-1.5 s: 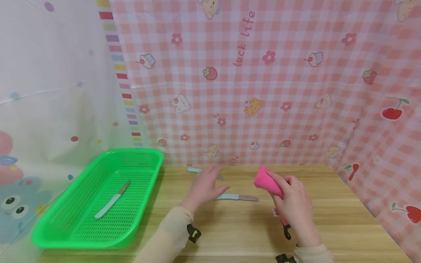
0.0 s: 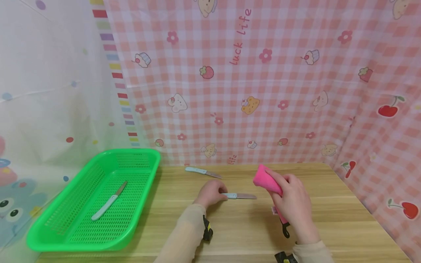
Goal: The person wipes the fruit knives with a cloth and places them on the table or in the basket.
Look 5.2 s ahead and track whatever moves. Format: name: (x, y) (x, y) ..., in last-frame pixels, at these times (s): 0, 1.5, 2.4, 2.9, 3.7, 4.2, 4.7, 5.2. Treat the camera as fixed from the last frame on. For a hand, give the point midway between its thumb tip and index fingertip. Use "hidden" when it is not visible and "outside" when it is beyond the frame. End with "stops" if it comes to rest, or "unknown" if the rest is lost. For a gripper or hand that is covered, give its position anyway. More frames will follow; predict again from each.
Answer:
pink cloth: (266, 180) (267, 181) (268, 180) (267, 179) (238, 186) (235, 185) (242, 174) (251, 168)
fruit knife with light blue handle: (236, 196) (235, 196) (229, 178) (220, 168) (223, 190) (220, 195) (226, 191) (223, 189)
left hand: (225, 193) (228, 194) (224, 179) (219, 170) (222, 188) stops
right hand: (265, 178) (266, 178) (266, 178) (266, 176) (242, 183) (234, 182) (242, 172) (252, 166)

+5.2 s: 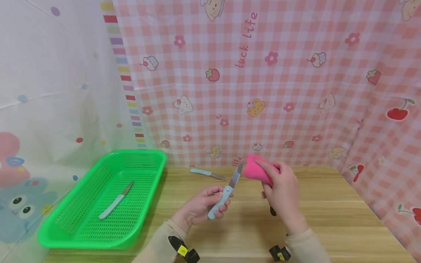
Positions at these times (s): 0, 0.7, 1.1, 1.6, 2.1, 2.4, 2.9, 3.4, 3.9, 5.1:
pink cloth: (257, 169) (245, 184) (239, 190) (240, 188) (246, 182) (251, 179) (253, 183) (239, 195) (236, 200) (240, 191)
fruit knife with light blue handle: (228, 191) (226, 190) (224, 195) (226, 198) (227, 198) (227, 200) (224, 196) (223, 199) (222, 203) (225, 203)
left hand: (225, 192) (223, 191) (223, 193) (224, 197) (225, 199) (225, 201) (222, 197) (221, 198) (221, 199) (223, 202)
right hand: (257, 168) (248, 182) (240, 186) (242, 184) (246, 180) (252, 177) (254, 181) (240, 192) (237, 195) (241, 187)

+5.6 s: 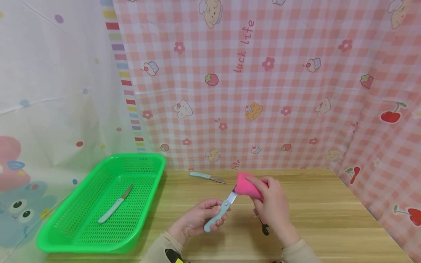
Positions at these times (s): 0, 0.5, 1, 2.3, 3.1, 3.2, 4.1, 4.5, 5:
pink cloth: (247, 186) (259, 186) (260, 187) (260, 188) (239, 198) (237, 198) (240, 197) (249, 193) (256, 189)
fruit knife with light blue handle: (226, 205) (222, 202) (218, 197) (214, 179) (225, 187) (225, 188) (224, 191) (222, 189) (221, 187)
left hand: (223, 205) (220, 203) (217, 197) (206, 177) (218, 184) (218, 185) (218, 187) (215, 186) (214, 185)
right hand: (247, 183) (257, 182) (257, 184) (257, 184) (241, 194) (239, 195) (242, 195) (251, 190) (258, 187)

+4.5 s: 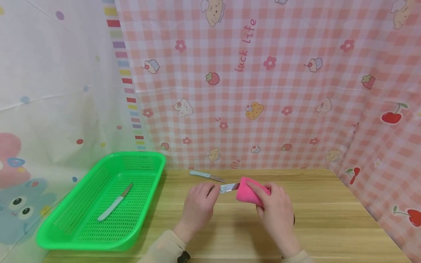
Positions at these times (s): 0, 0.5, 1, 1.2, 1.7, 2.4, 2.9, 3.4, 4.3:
pink cloth: (249, 192) (257, 188) (243, 194) (238, 196) (233, 196) (247, 189) (257, 185) (258, 184) (234, 197)
right hand: (251, 190) (258, 187) (245, 191) (240, 192) (237, 192) (248, 187) (260, 183) (260, 183) (237, 194)

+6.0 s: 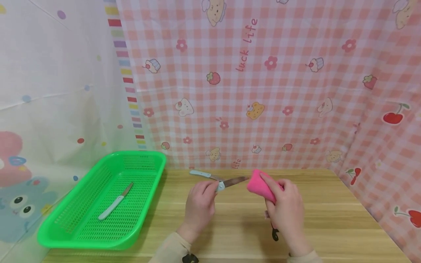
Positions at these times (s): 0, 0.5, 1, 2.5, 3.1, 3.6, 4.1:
fruit knife with light blue handle: (221, 186) (215, 184) (203, 171) (139, 164) (132, 176) (136, 185) (136, 192)
left hand: (216, 184) (209, 183) (199, 172) (139, 166) (132, 178) (134, 184) (135, 190)

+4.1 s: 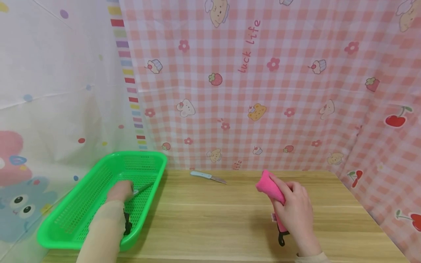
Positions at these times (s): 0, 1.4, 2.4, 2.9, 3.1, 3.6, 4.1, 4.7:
left hand: (135, 190) (158, 154) (206, 164) (209, 166) (209, 169) (213, 172) (212, 176) (207, 183)

